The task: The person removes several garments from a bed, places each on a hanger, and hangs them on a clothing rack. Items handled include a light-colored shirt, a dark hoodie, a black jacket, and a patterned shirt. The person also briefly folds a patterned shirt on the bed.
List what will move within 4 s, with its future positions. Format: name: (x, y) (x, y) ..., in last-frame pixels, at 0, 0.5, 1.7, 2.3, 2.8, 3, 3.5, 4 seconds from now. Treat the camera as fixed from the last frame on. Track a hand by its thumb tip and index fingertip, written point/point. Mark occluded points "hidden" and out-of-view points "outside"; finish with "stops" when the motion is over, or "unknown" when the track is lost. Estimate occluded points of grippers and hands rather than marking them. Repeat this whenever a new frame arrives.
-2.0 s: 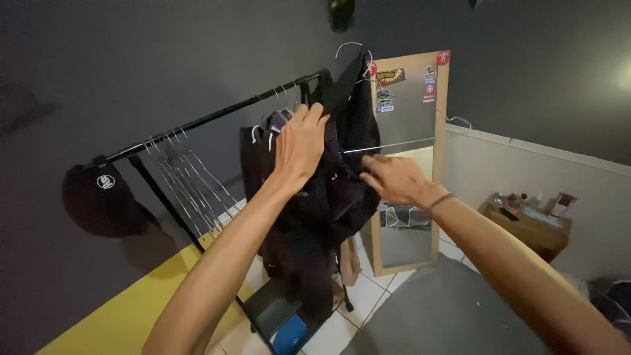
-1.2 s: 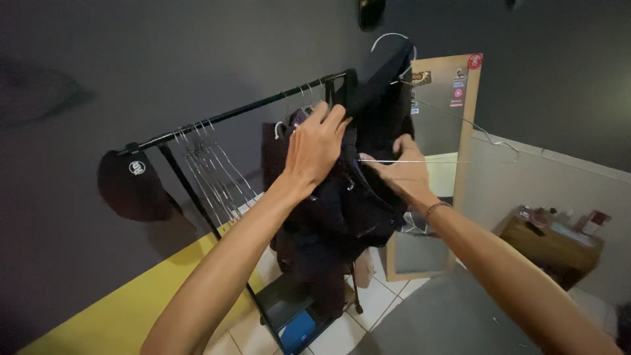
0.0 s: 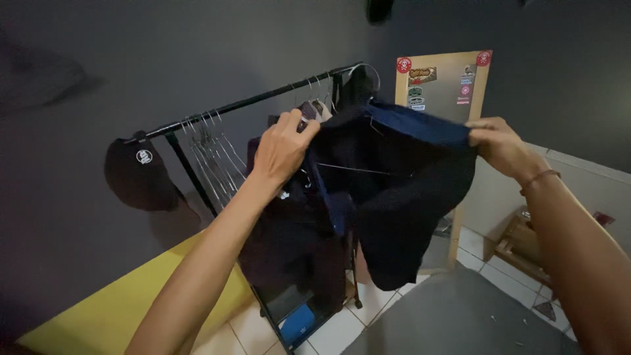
black jacket with blue lining: (365, 187) (367, 183) (385, 193) (382, 229) (358, 243) (356, 241) (343, 235) (342, 234)
silver wire hanger: (370, 143) (378, 133) (386, 144) (356, 175) (344, 186) hidden hidden hidden
left hand: (304, 131)/(311, 123) (323, 121)/(322, 115) (336, 130)/(333, 121) (318, 176)/(308, 142) (321, 183)/(315, 175) (318, 188)/(310, 178) (310, 197)/(291, 194) (307, 190)/(297, 185)
right hand: (467, 139)/(460, 142) (425, 119)/(437, 133) (403, 127)/(406, 130) (369, 154)/(379, 163) (342, 173)/(359, 173) (338, 170)/(357, 171) (330, 164)/(342, 169) (331, 159)/(346, 170)

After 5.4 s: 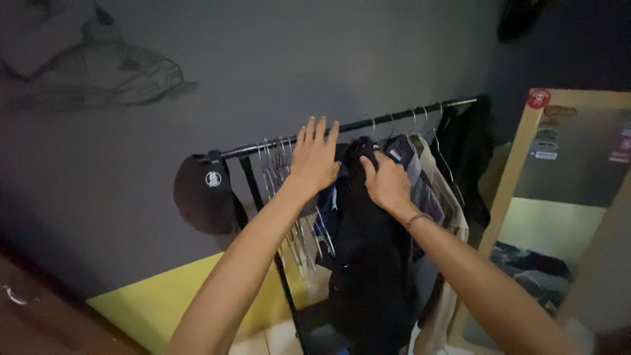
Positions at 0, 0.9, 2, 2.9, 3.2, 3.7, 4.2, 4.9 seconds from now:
black jacket with blue lining: (365, 242) (356, 230) (380, 238) (380, 238) (380, 238) (380, 238) hidden hidden
silver wire hanger: (375, 138) (360, 132) hidden hidden hidden hidden hidden hidden
left hand: (337, 164)/(333, 121) (328, 180)/(322, 122) (329, 180)/(328, 122) (342, 183)/(335, 129) (401, 208)/(399, 157) outside outside unknown
right hand: (364, 157)/(373, 154) (341, 198)/(368, 171) (375, 155)/(381, 106) (401, 212)/(400, 178) (457, 238)/(455, 197) outside outside unknown

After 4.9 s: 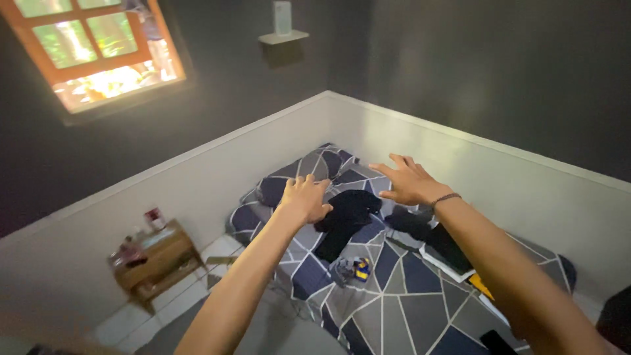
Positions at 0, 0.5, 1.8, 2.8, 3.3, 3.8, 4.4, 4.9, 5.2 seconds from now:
black jacket with metal buttons: (345, 219) (345, 219) (345, 219) (345, 219) (345, 219) (345, 219) (358, 190) (368, 145) (378, 123)
left hand: (330, 210)/(327, 181) (350, 170)/(352, 148) (372, 138)/(376, 118) (361, 207)/(363, 196) (353, 231)/(357, 224) (354, 245)/(356, 238) (359, 221)/(357, 211) (368, 162)/(366, 157) (376, 122)/(373, 117)
right hand: (381, 197)/(371, 165) (403, 169)/(400, 141) (407, 131)/(405, 114) (384, 210)/(385, 195) (370, 235)/(367, 221) (360, 239)/(359, 230) (362, 207)/(362, 205) (372, 163)/(376, 153) (386, 167)/(393, 161)

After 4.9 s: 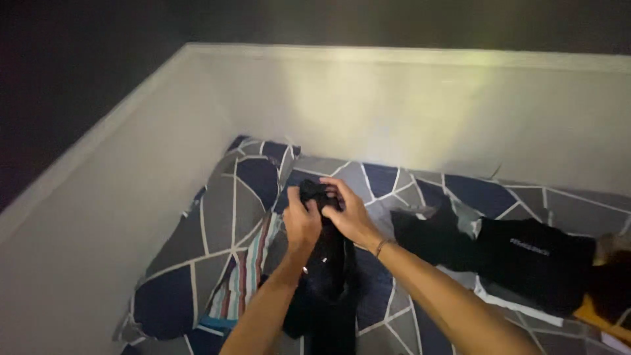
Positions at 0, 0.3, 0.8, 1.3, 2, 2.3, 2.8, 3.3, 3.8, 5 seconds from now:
black jacket with metal buttons: (327, 261) (332, 222) (398, 190) (481, 251) outside outside outside hidden hidden hidden
left hand: (311, 200)/(301, 190) (309, 135)/(293, 120) (388, 170)/(283, 19) unknown
right hand: (323, 209)/(323, 181) (359, 215)/(366, 189) outside unknown

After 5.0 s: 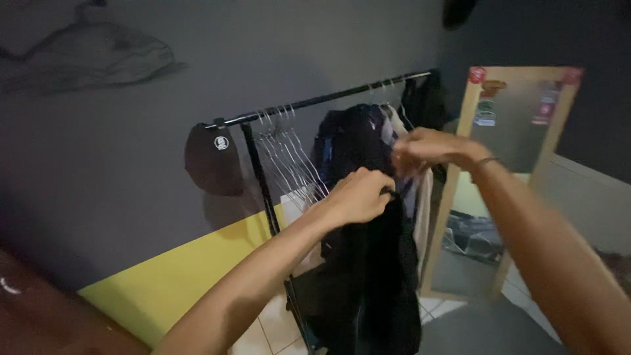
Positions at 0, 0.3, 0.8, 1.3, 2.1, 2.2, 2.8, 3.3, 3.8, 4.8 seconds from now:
black jacket with metal buttons: (365, 271) (361, 249) (355, 231) (354, 240) (396, 261) (396, 265) (391, 246) (418, 259) (417, 252) (415, 240)
silver wire hanger: hidden hidden (324, 152) (354, 148) (525, 130) (515, 148) (479, 225) (485, 202) (506, 174) (490, 159)
left hand: (388, 197)/(394, 192) (365, 184)/(368, 180) (343, 180)/(348, 174) (349, 187)/(355, 181) (383, 194)/(402, 189) (384, 189)/(402, 185) (400, 164)/(410, 159) (420, 173)/(430, 167) (421, 167)/(430, 160) (419, 165)/(423, 152)
right hand: (396, 155)/(399, 170) (339, 130)/(339, 129) (317, 137)/(319, 140) (343, 126)/(345, 126) (557, 109)/(556, 116) (561, 128)/(556, 140) (478, 222)/(489, 240) (472, 208)/(497, 220) (491, 185)/(513, 201) (476, 169)/(497, 188)

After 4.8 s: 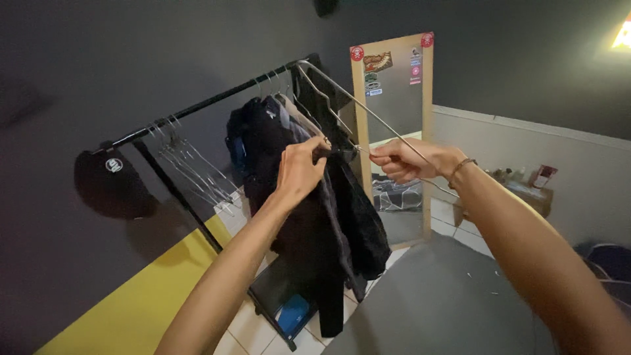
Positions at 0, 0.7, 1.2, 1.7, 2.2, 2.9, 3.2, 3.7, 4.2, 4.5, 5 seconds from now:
black jacket with metal buttons: (340, 227) (353, 208) (362, 207) (357, 207) (363, 199) (338, 189) (319, 192) (320, 200) (341, 204) (357, 198) (360, 208)
silver wire hanger: (380, 138) (397, 151) (406, 140) (410, 135) (398, 130) (371, 115) (329, 144) (319, 156) (339, 150) (342, 143) (334, 166)
left hand: (325, 157)/(325, 145) (298, 172)/(302, 149) (338, 143)/(328, 146) (338, 152)/(333, 140) (343, 144)/(335, 135) (307, 115)/(300, 108) (274, 138)/(267, 130) (260, 149)/(262, 142) (295, 143)/(289, 136) (302, 179)/(281, 131) (266, 174)/(258, 157)
right hand: (372, 148)/(391, 162) (397, 121)/(417, 132) (387, 111)/(409, 125) (395, 103)/(418, 118) (379, 103)/(398, 112) (370, 152)/(380, 147) (420, 123)/(421, 118) (417, 135)/(411, 116) (357, 151)/(363, 119) (349, 124)/(361, 132) (342, 148)/(351, 143)

